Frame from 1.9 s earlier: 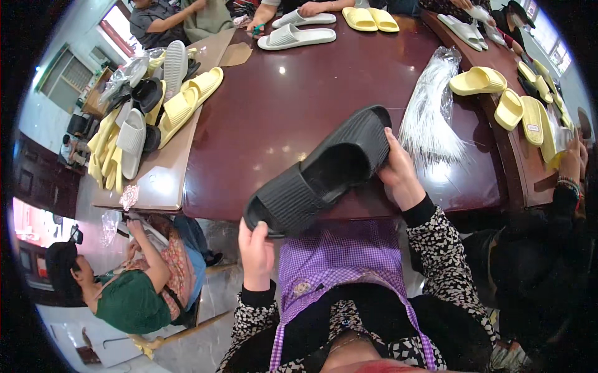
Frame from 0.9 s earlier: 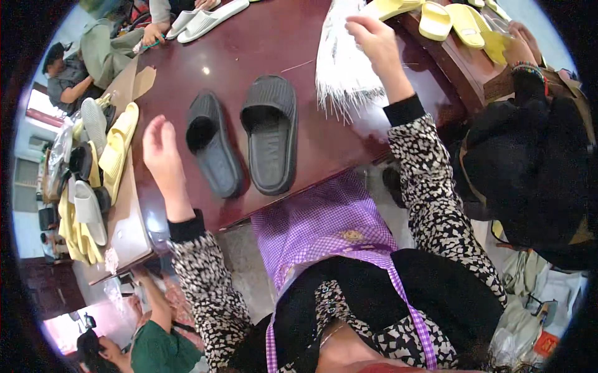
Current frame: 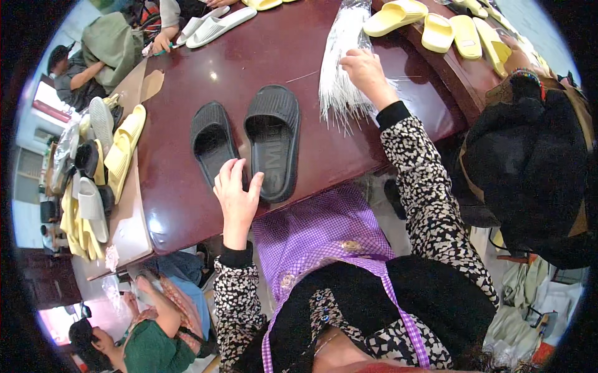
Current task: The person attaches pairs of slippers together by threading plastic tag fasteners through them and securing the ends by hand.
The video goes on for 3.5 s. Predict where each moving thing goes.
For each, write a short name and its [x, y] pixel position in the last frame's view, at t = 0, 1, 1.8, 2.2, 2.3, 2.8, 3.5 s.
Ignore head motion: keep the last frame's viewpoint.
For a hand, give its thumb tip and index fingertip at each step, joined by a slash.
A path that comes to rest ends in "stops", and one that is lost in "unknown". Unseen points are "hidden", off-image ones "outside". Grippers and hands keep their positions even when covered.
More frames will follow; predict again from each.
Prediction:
thin plastic tag fastener: hidden [303, 79] [289, 77] [262, 83] [230, 88] [183, 115] [206, 180]
left hand: [258, 175]/[242, 160] [308, 103]/[307, 89] [275, 87]/[281, 86] [245, 84]/[253, 83] [229, 87]/[237, 85] [142, 161]/[147, 157] [187, 189]/[193, 184]
right hand: [346, 66]/[343, 63] [313, 102]/[309, 98] [321, 85]/[316, 72] [324, 93]/[322, 80] [324, 93]/[324, 80] [330, 89]/[328, 73] [259, 155]/[246, 151]

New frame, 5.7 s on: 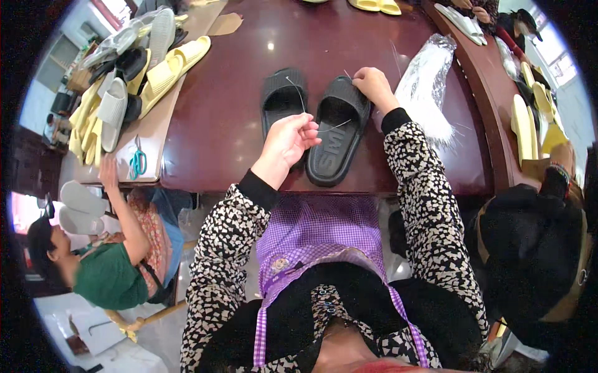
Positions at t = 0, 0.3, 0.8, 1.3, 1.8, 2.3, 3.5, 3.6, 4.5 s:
thin plastic tag fastener: [315, 129] [317, 131] [311, 139] [317, 118] [332, 125] [324, 79] [334, 87] [334, 87] [333, 91]
left hand: [302, 113]/[308, 117] [310, 124]/[316, 127] [300, 134]/[305, 137] [296, 98]/[299, 99] [316, 106]/[319, 107] [314, 90]/[313, 79] [325, 87]/[327, 86] [325, 88]/[329, 88] [323, 90]/[328, 94]
right hand: [351, 79]/[354, 77] [353, 78]/[352, 76] [351, 71]/[351, 69] [332, 59]/[331, 60] [315, 71]/[313, 71] [328, 69]/[325, 69] [342, 88]/[339, 84] [343, 89]/[340, 84] [342, 91]/[340, 90]

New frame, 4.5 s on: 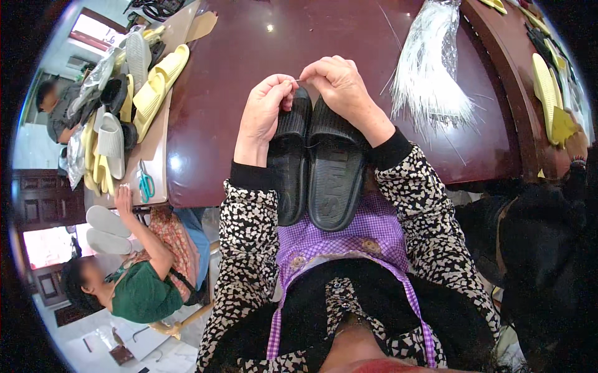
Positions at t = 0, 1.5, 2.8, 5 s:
black slipper: [290, 156] [290, 156] [286, 142] hidden
black slipper: [335, 157] [335, 157] [343, 135] hidden
thin plastic tag fastener: [298, 81] [300, 87] [317, 80] hidden
left hand: [289, 82]/[295, 85] [293, 87]/[295, 88] [256, 91]/[256, 86] [214, 159]/[197, 58]
right hand: [310, 78]/[306, 77] [308, 84]/[308, 85] [310, 139]/[309, 102] unknown

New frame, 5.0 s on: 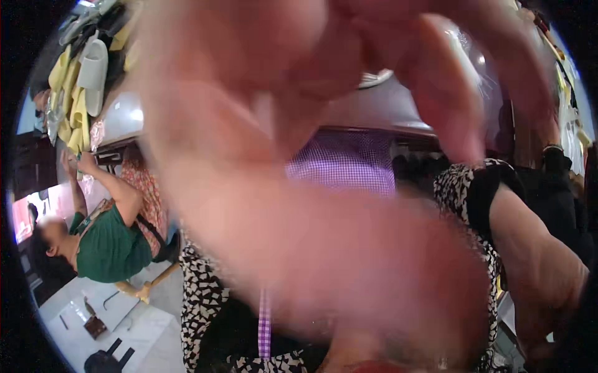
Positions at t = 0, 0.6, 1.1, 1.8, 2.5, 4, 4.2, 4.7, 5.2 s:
white slipper: hidden hidden hidden [269, 52] [243, 58] [267, 38] stops
white slipper: hidden hidden hidden [342, 56] [356, 46] [348, 50] stops
thin plastic tag fastener: hidden hidden hidden hidden hidden [392, 15] [361, 48] [315, 80] [245, 76]

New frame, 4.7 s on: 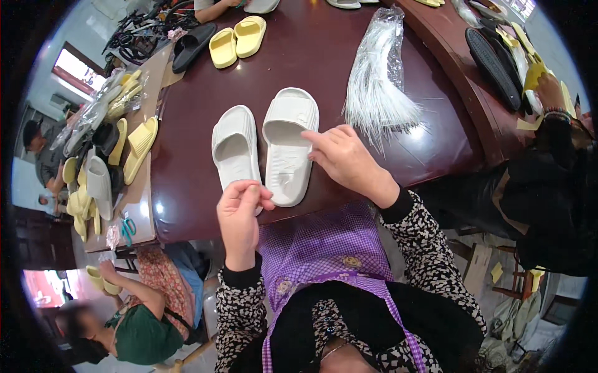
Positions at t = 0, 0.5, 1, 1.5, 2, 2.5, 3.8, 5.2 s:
thin plastic tag fastener: [271, 182] [224, 190] [249, 213] [277, 224] [274, 191] [283, 147] [263, 152] [288, 100]
left hand: [256, 187]/[260, 183] [232, 196]/[240, 194] [239, 212]/[249, 209] [259, 224]/[268, 223] [254, 198]/[263, 197] [252, 154]/[258, 153] [256, 152]/[261, 147] [285, 112]/[287, 111]
right hand: [316, 155]/[309, 140] [295, 190]/[285, 174] [300, 201]/[291, 197] [295, 220]/[294, 215] [297, 182]/[295, 181] [301, 141]/[291, 137] [246, 104]/[246, 103] [294, 96]/[290, 98]

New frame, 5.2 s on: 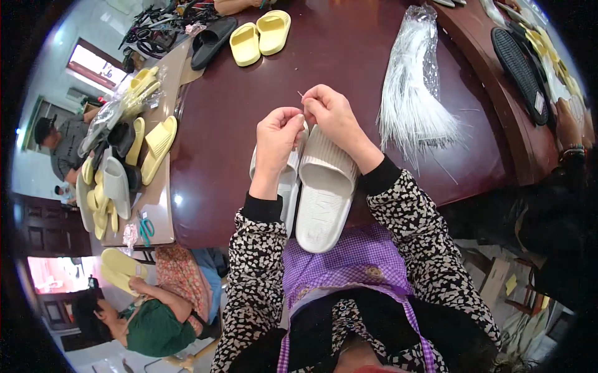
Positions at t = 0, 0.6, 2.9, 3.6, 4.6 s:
white slipper: [288, 179] [288, 179] [294, 171] [280, 179] [276, 174]
left hand: [300, 115]/[303, 114] [286, 111]/[289, 111] [277, 112]/[280, 111] [241, 222]/[233, 214] [260, 233]/[267, 228]
right hand: [308, 99]/[305, 101] [301, 103]/[300, 105] [303, 107]/[299, 100] [343, 148]/[337, 144] [318, 200]/[315, 197]

